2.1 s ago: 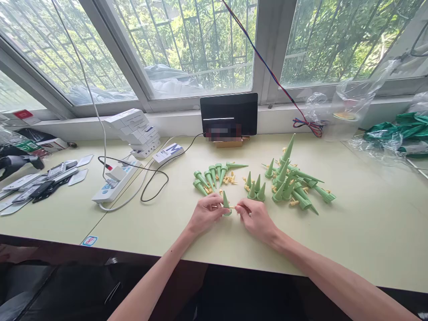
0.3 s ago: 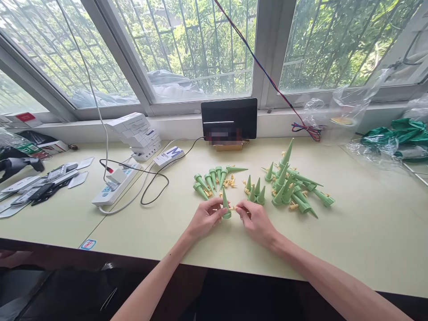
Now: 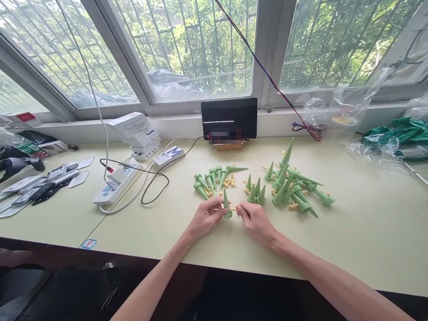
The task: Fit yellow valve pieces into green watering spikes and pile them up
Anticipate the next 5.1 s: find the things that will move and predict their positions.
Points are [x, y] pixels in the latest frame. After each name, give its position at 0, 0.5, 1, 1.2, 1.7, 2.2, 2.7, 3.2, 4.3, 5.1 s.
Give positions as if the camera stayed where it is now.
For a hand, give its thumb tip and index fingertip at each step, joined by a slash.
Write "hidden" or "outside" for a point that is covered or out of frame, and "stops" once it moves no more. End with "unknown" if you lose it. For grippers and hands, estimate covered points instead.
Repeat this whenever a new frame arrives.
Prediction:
green watering spike: [227, 205] [227, 206] [227, 206] [226, 206] [228, 209] [228, 209] [226, 208] [229, 210] [227, 211] [229, 214]
left hand: [229, 209]/[231, 206] [230, 209]/[229, 211] [229, 209]/[230, 212] [230, 209]/[229, 212] [230, 212]/[232, 213] [230, 212]/[232, 211] [229, 209]/[230, 215] [231, 214]/[231, 216] [231, 211]/[227, 219] [232, 215]/[231, 218]
right hand: [238, 206]/[242, 219] [237, 209]/[239, 219] [237, 210]/[237, 217] [237, 210]/[238, 218] [238, 208]/[245, 222] [237, 210]/[241, 221] [237, 213]/[238, 220] [238, 212]/[245, 223] [236, 215]/[236, 224] [236, 214]/[245, 228]

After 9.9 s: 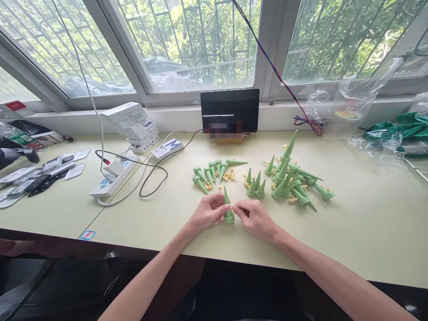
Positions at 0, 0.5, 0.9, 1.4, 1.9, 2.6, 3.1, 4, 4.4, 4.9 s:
left hand: [232, 206]/[229, 208] [232, 207]/[231, 207] [230, 200]/[233, 201] [230, 201]/[232, 203] [230, 201]/[233, 204] [230, 200]/[224, 187] [227, 197]/[226, 196] [223, 191]/[222, 193] stops
right hand: [235, 208]/[246, 219] [235, 207]/[246, 218] [232, 209]/[231, 210] [233, 211]/[233, 215] [233, 211]/[233, 218] [235, 205]/[236, 213] [236, 204]/[237, 210] stops

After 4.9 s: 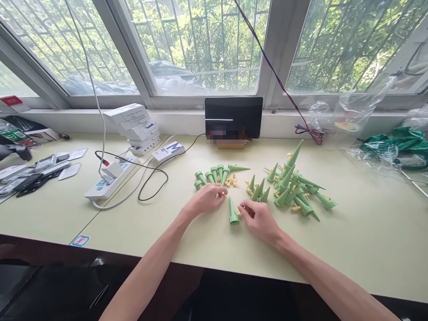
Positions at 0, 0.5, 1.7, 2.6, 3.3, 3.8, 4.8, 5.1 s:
green watering spike: [233, 212] [233, 212] [233, 212] [233, 212] [233, 212] [234, 216] [235, 205] [231, 195]
yellow valve body: [239, 214] [240, 215] [240, 215] [240, 215] [240, 215] [241, 215] [240, 204] [237, 196]
yellow valve screw: [226, 194] [232, 194] [240, 201] [240, 201] [241, 201] stops
left hand: [223, 196]/[226, 200] [230, 193]/[233, 195] [240, 198]/[237, 204] [239, 198]/[238, 202] [240, 199]/[237, 205] [240, 212]/[237, 210] [240, 211]/[239, 203] [236, 196]/[235, 195]
right hand: [241, 208]/[242, 216] [241, 205]/[239, 206] [241, 205]/[238, 206] [242, 203]/[238, 208] [241, 204]/[241, 208] [245, 202]/[246, 207] [245, 203]/[243, 206] [245, 203]/[242, 205]

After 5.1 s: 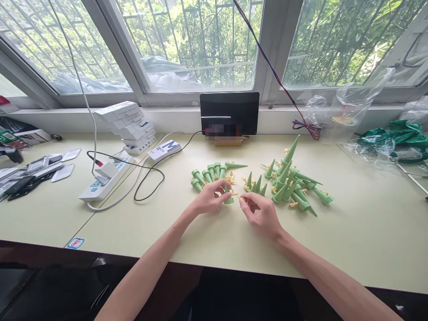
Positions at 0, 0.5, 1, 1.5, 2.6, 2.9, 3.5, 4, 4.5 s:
left hand: [233, 194]/[232, 192] [228, 184]/[223, 172] [230, 187]/[228, 179] [231, 190]/[233, 186] [234, 193]/[234, 194] stops

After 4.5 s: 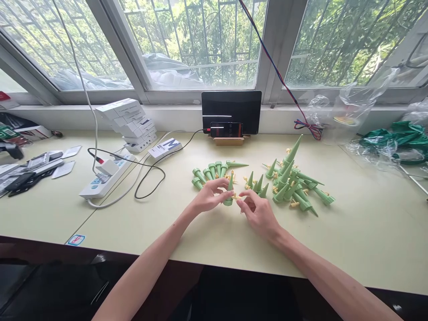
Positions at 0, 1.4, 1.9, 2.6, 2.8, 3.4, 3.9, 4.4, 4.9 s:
left hand: [234, 192]/[235, 192] [236, 193]/[236, 193] [234, 191]/[234, 191] [235, 193]/[234, 194] [235, 194]/[235, 195] [236, 193]/[235, 194] [236, 193]/[235, 194] [237, 198]/[236, 199] [237, 199]/[234, 202]
right hand: [239, 201]/[239, 199] [241, 199]/[240, 207] [239, 202]/[238, 198] [238, 202]/[237, 203] [239, 201]/[242, 212] [238, 202]/[239, 206] [239, 201]/[239, 209] [240, 201]/[240, 206] [238, 202]/[240, 210]

